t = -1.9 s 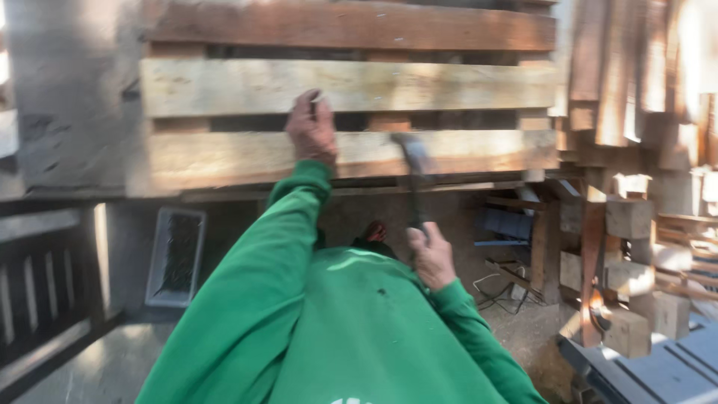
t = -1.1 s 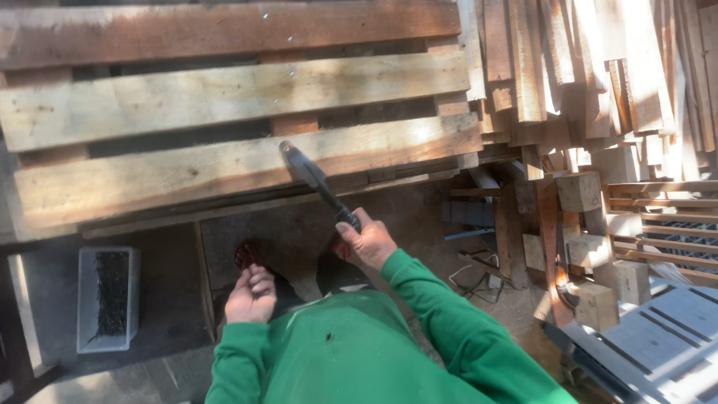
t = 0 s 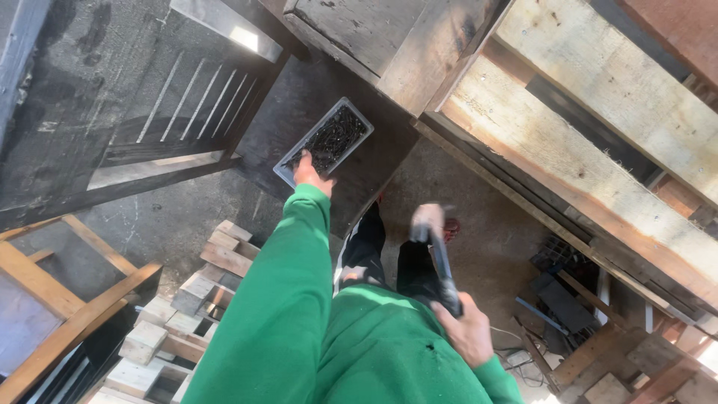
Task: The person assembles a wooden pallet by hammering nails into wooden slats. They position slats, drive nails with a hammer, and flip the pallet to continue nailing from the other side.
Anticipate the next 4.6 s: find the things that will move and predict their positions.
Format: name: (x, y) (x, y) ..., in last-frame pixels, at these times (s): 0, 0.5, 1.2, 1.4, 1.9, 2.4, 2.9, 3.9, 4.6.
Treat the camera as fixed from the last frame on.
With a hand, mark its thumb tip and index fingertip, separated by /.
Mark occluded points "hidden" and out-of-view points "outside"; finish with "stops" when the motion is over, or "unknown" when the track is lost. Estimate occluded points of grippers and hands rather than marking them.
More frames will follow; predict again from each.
claw hammer with black handle: (442, 267) (338, 160) hidden hidden hidden hidden hidden hidden hidden
wooden pallet: (651, 56) (651, 56) (651, 56) (651, 56) (651, 56) (651, 56) (651, 56) (651, 56) outside
left hand: (312, 156)/(312, 159) (314, 167)/(321, 169) (402, 199)/(395, 187) (577, 258)/(588, 248) outside outside outside outside (600, 224)/(641, 149)
right hand: (438, 305)/(449, 302) (339, 139)/(363, 149) (460, 215)/(456, 209) (638, 281)/(627, 270) outside outside outside outside (706, 139)/(704, 147)

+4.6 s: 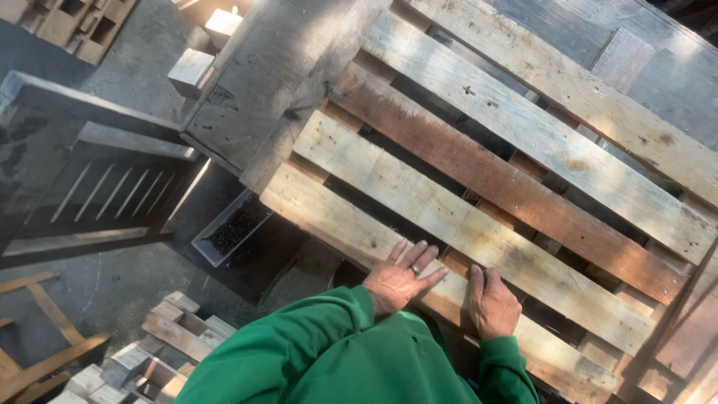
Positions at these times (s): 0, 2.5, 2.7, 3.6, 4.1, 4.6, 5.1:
wooden pallet: (505, 189) (688, 162) (630, 152) (577, 155) (578, 151) (583, 167) (600, 187)
left hand: (425, 315)/(446, 267) outside/(573, 18) (537, 33)/(505, 57) (495, 211)/(485, 175) (473, 273)/(521, 242) (493, 297)/(540, 258) (449, 235)/(437, 186)
right hand: (475, 267)/(482, 278) outside outside (650, 224)/(693, 197) (670, 247)/(673, 210) (646, 247)/(684, 208) (574, 377)/(631, 364)

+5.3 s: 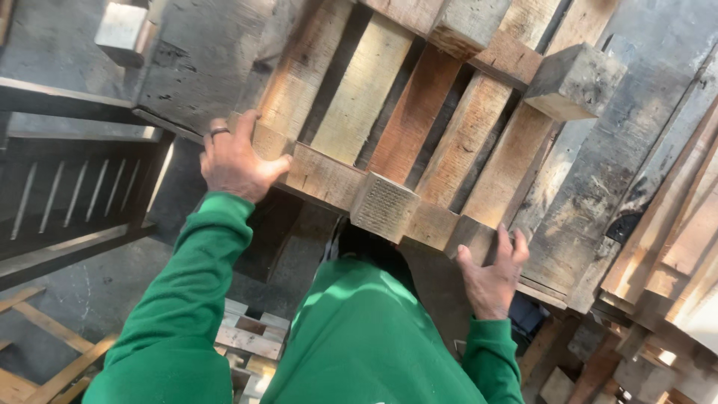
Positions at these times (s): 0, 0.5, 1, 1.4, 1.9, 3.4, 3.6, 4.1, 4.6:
claw hammer with black handle: hidden hidden hidden hidden (237, 168) (298, 203) (265, 208) (245, 208) (324, 196)
wooden pallet: (466, 39) (441, 16) outside (369, 1) (360, 97) (389, 107) (387, 96) (380, 94) (380, 88)
left hand: (289, 163)/(258, 114) (280, 158)/(250, 105) (240, 33)/outside (163, 8)/(161, 1) (222, 204)/(206, 185) (245, 28)/(247, 41) (246, 27)/(246, 43) (240, 31)/(243, 48) (245, 36)/(244, 47)
right hand: (464, 252)/(507, 229) (461, 231)/(498, 209) (400, 124)/(432, 103) (389, 117)/(416, 102) (228, 214)/(228, 212) (276, 228)/(289, 228) (247, 239)/(266, 233) (233, 237)/(250, 230) (264, 217)/(273, 210)

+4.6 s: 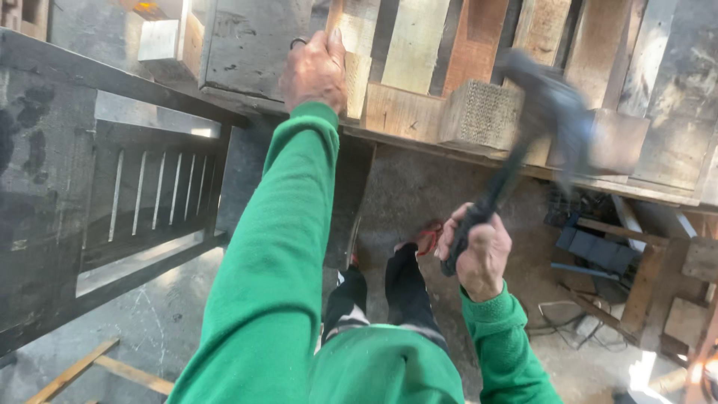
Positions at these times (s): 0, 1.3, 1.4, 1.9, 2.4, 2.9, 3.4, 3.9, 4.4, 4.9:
claw hammer with black handle: (505, 174) (530, 180) (422, 173) (396, 185) (497, 243) (478, 236) (570, 213) (507, 192) (501, 191) (491, 196)
wooden pallet: (482, 28) (472, 37) (472, 36) (460, 29) (473, 16) (474, 18) (462, 27) (462, 28) (475, 14) (473, 24)
left hand: (335, 26)/(326, 42) (328, 27)/(321, 44) (331, 29)/(323, 42) (290, 2)/(287, 30) (494, 41)/(465, 64) (485, 52)/(452, 86) (474, 59)/(445, 90) (476, 53)/(445, 86) (481, 63)/(451, 87) (473, 67)/(448, 90)
right hand: (476, 225)/(454, 213) (460, 221)/(446, 204) (409, 192)/(407, 196) (408, 225)/(406, 236) (503, 280)/(513, 268) (505, 272)/(516, 264) (550, 248)/(527, 241) (519, 212)/(496, 221) (517, 217)/(483, 238) (509, 221)/(499, 239)

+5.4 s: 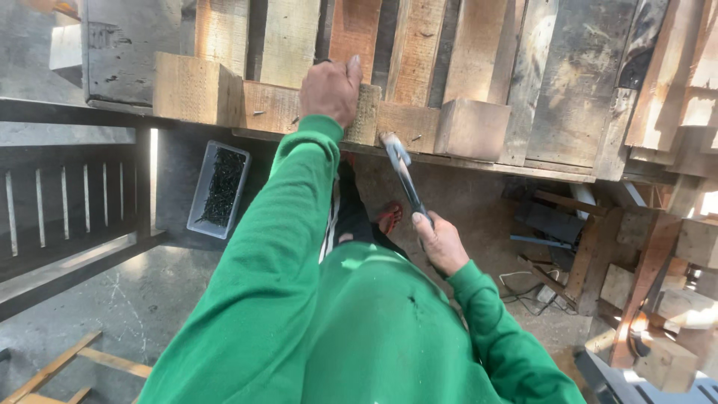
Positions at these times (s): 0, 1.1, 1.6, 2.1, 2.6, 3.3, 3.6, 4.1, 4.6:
claw hammer with black handle: (408, 189) outside outside outside outside outside outside outside outside
wooden pallet: (357, 13) outside stops
left hand: (358, 56)/(347, 79) (334, 1)/outside (336, 6)/outside (335, 5)/outside (339, 3)/outside (331, 0)/outside (320, 4)/outside (255, 0)/outside outside
right hand: (413, 210)/(416, 223) (402, 11)/(393, 44) (417, 18)/(427, 50) outside/(435, 15) outside/(455, 15) outside/(401, 11) (380, 11)/(380, 33) outside outside

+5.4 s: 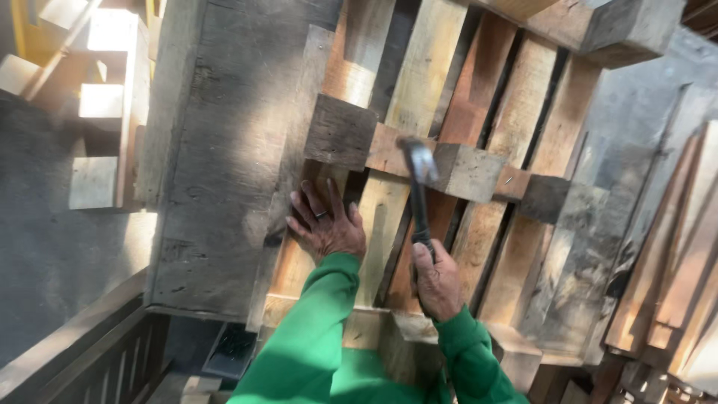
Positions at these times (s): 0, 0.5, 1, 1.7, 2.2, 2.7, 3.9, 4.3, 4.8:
claw hammer with black handle: (420, 208) (552, 182) (571, 238) (402, 201) (423, 223) (519, 292) (515, 291) (570, 217) (581, 241)
wooden pallet: (458, 168) (458, 168) (458, 168) (458, 168) (458, 168) (511, 137) (517, 139) (433, 108) (444, 159)
left hand: (354, 199)/(326, 171) (352, 197)/(327, 170) (350, 198)/(323, 171) (350, 192)/(324, 166) (344, 172)/(317, 143) (326, 301)/(286, 279) (323, 313)/(294, 302) (351, 309)/(326, 289) (560, 313)/(561, 293)
right hand: (411, 233)/(406, 243) (496, 242)/(460, 234) (481, 275)/(466, 253) (412, 238)/(417, 252) (429, 282)/(445, 282) (534, 336)/(554, 308) (522, 334)/(537, 309) (546, 260)/(559, 245) (619, 244)/(645, 229)

